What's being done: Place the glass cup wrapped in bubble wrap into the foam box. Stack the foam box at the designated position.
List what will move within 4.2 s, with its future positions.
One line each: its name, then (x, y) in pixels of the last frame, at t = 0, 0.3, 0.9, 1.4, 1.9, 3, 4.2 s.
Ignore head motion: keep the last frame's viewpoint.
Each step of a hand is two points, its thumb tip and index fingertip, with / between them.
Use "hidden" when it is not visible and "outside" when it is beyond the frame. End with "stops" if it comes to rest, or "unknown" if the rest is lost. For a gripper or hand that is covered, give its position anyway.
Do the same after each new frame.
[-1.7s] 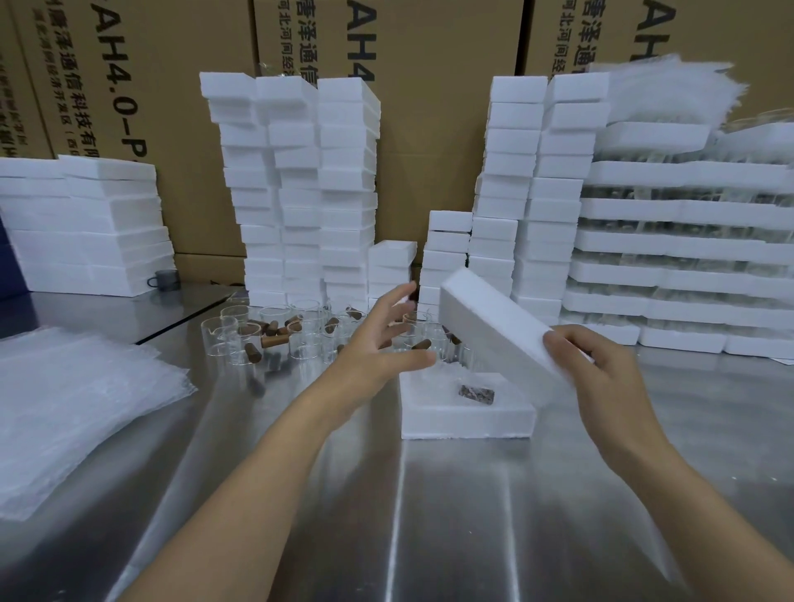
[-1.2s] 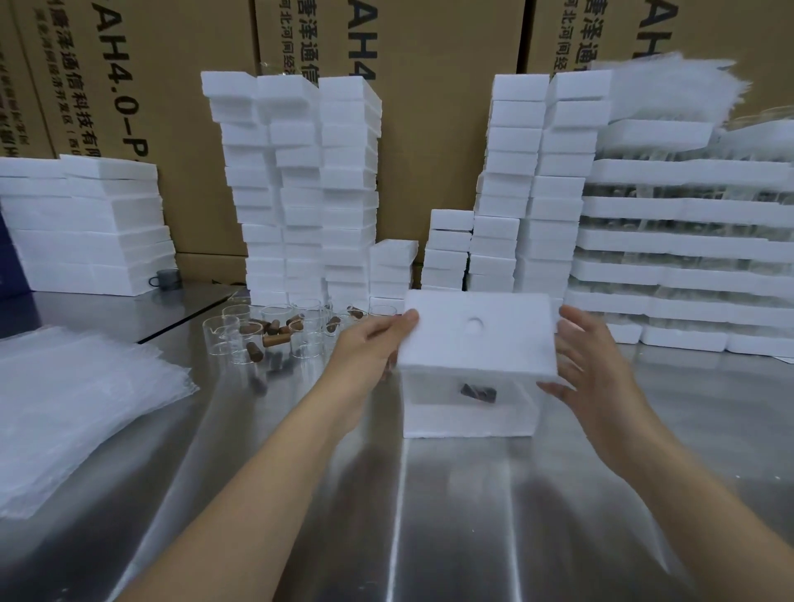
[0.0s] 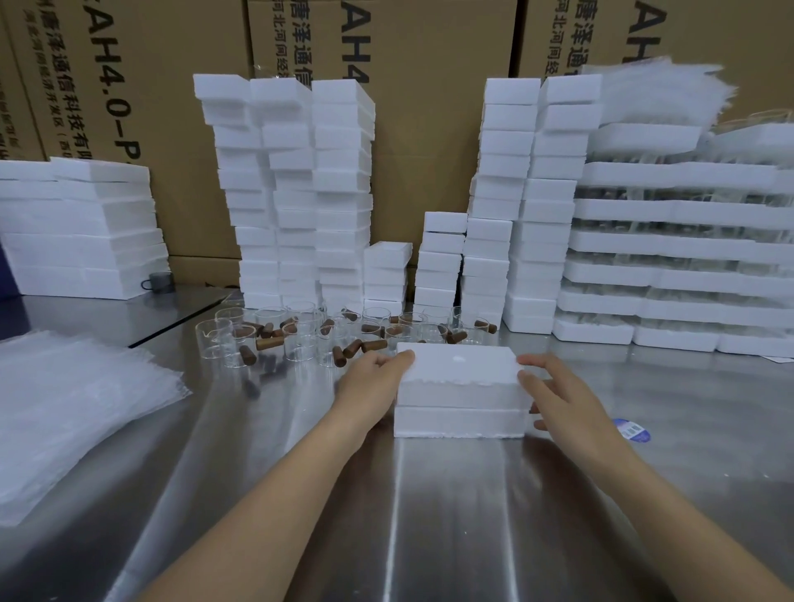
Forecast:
white foam box lid: (459, 374) (458, 377) (459, 376) (462, 350) (476, 360) (480, 376) (488, 352)
white foam box base: (459, 420) (458, 421) (459, 422) (458, 394) (470, 406) (477, 421) (484, 393)
left hand: (407, 346)/(407, 362) (405, 349)/(406, 368) (406, 352)/(408, 368) (401, 331)/(402, 328) (448, 353)/(433, 319) (473, 348)/(452, 329) (492, 369)/(442, 328)
right hand: (522, 370)/(516, 359) (513, 369)/(516, 366) (512, 369)/(514, 362) (518, 349)/(513, 357) (532, 342)/(525, 331) (491, 367)/(503, 328) (504, 363)/(524, 325)

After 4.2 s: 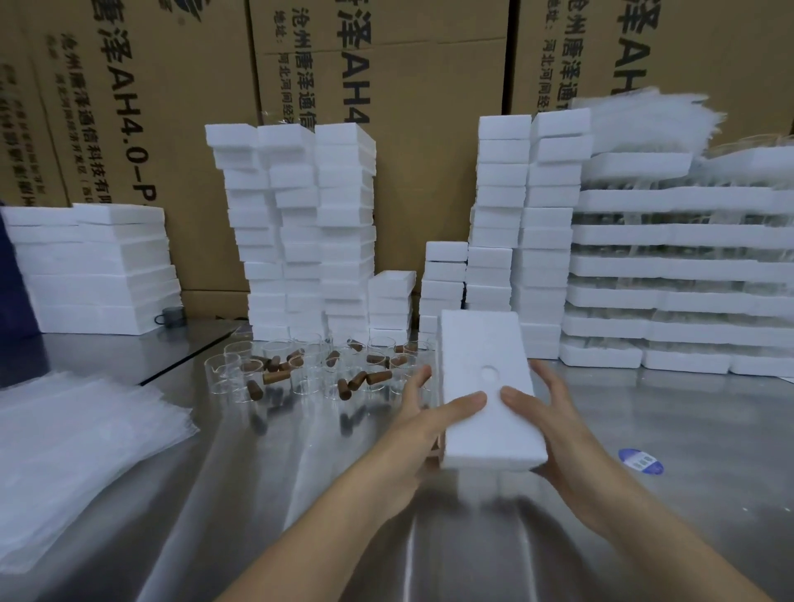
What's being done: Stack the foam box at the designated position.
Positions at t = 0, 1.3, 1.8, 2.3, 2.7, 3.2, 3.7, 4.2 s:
white foam box lid: (488, 385) hidden hidden (447, 215) stops
white foam box base: (484, 428) hidden hidden (446, 236) stops

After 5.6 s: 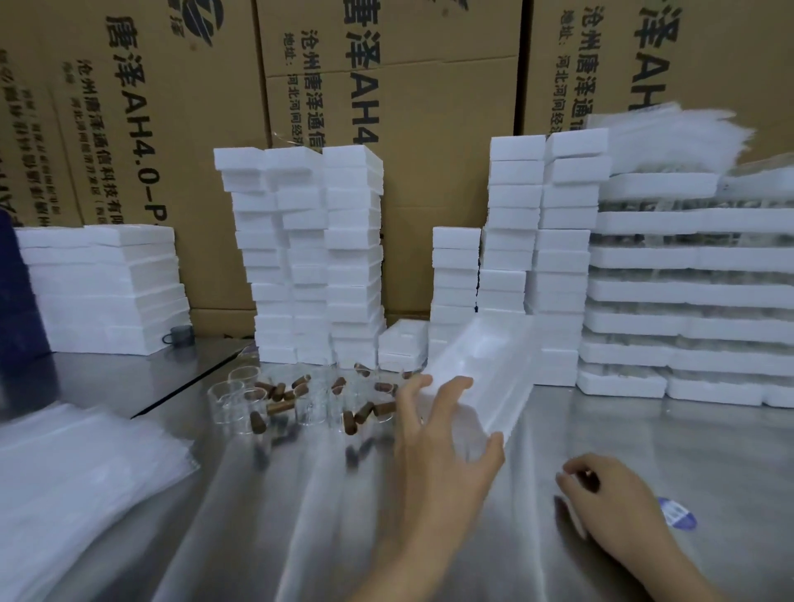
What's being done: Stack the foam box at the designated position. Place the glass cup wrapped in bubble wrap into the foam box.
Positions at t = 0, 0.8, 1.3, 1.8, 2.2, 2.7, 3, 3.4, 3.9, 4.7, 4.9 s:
two-piece white foam box: (481, 382) (605, 469) (642, 469) stops
bubble wrap pouch: hidden hidden hidden hidden (58, 490) (212, 422) (462, 529) (464, 557) (437, 512) (474, 508) (470, 502)
left hand: (501, 435)/(474, 381) (606, 529)/(555, 421) (611, 516)/(571, 431) (221, 359)/(241, 346) (69, 447)/(54, 453) (220, 348)/(233, 360) (480, 481)/(485, 474) (440, 488)/(447, 478) (383, 504)/(372, 445) (400, 534)/(403, 535) (388, 491)/(381, 508)
right hand: (560, 484)/(563, 482) (653, 424)/(634, 434) (733, 427)/(720, 429) (483, 523)/(476, 490) (491, 515)/(483, 486) (490, 519)/(485, 485) (512, 500)/(515, 469) (532, 476)/(532, 466) (504, 510)/(515, 489) (503, 504)/(509, 487) (504, 504)/(510, 487)

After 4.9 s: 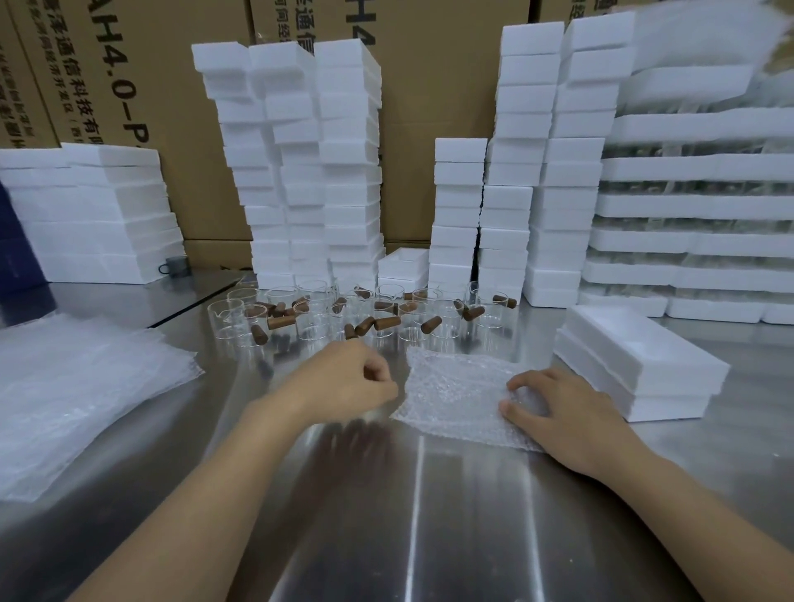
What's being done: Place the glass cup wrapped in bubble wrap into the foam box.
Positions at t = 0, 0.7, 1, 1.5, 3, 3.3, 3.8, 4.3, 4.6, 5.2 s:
glass cup with wooden handle: (344, 325) (344, 325) (344, 325) (344, 325) (344, 325) (344, 325) (344, 325) (339, 329) (328, 338) (348, 305)
left hand: (390, 386)/(383, 400) (426, 398)/(440, 366) (434, 416)/(415, 363) (384, 377)/(414, 358) (459, 402)/(454, 367) (456, 406)/(445, 366) (388, 347)/(389, 330) (365, 352)/(356, 322) (350, 352)/(343, 345) (334, 303)/(329, 311)
right hand: (502, 397)/(507, 386) (501, 399)/(506, 385) (501, 399)/(506, 386) (502, 399)/(506, 386) (480, 413)/(471, 381) (489, 419)/(481, 383) (503, 417)/(495, 383) stops

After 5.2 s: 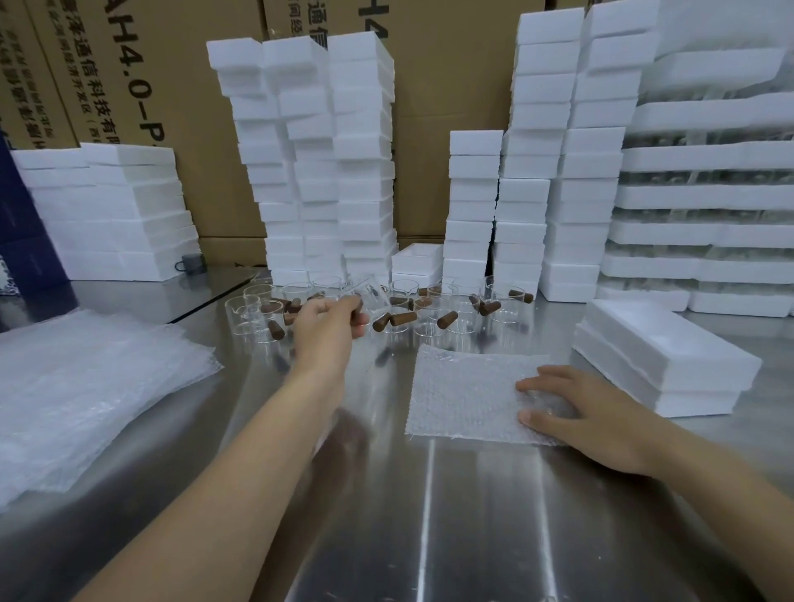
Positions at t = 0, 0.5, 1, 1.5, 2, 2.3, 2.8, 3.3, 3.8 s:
glass cup with wooden handle: (366, 299) (511, 316) (524, 289) (519, 290) (530, 278) (526, 292) (510, 291) (505, 313) (493, 308)
left hand: (351, 298)/(347, 305) (515, 371)/(494, 382) (526, 357)/(509, 359) (525, 353)/(511, 353) (497, 341)/(525, 347) (497, 343)/(536, 358) (500, 342)/(540, 354) (475, 306)/(493, 332) (461, 317)/(503, 338)
right hand: (521, 412)/(512, 384) (505, 346)/(483, 364) (519, 326)/(499, 340) (518, 331)/(496, 347) (514, 326)/(501, 318) (509, 331)/(508, 338) (504, 333)/(507, 334) (531, 332)/(537, 315) (498, 355)/(508, 313)

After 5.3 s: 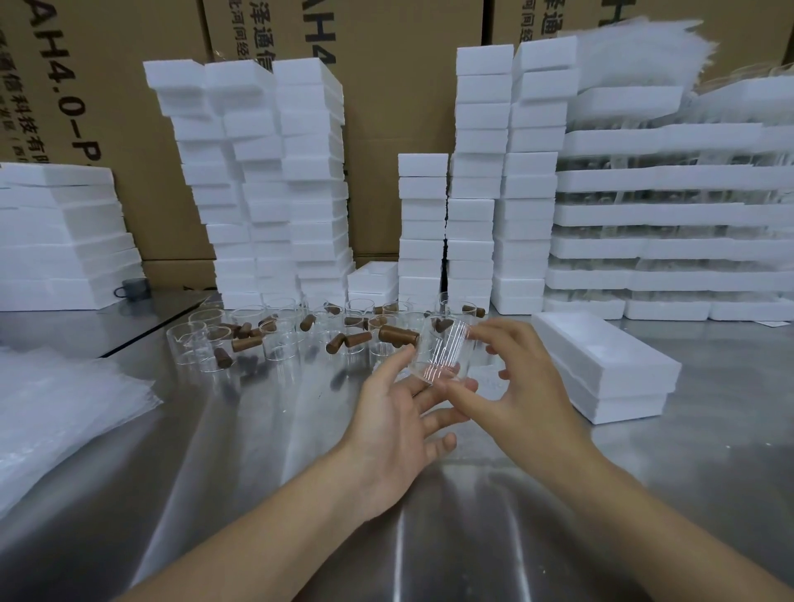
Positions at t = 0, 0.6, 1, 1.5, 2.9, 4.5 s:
bubble wrap pouch: (453, 420) (453, 420) (453, 420) (452, 407) (442, 402) (480, 389)
glass cup with wooden handle: (438, 349) (450, 361) (418, 353) (499, 310) (445, 367) (430, 352)
left hand: (419, 347)/(459, 368) (446, 351)/(449, 363) (392, 333)/(430, 360) (441, 432)/(441, 383) (425, 357)/(428, 364) (453, 358)/(437, 329)
right hand: (445, 383)/(460, 333) (439, 391)/(453, 341) (442, 389)/(438, 378) (507, 335)/(497, 340) (468, 369)/(467, 399) unknown

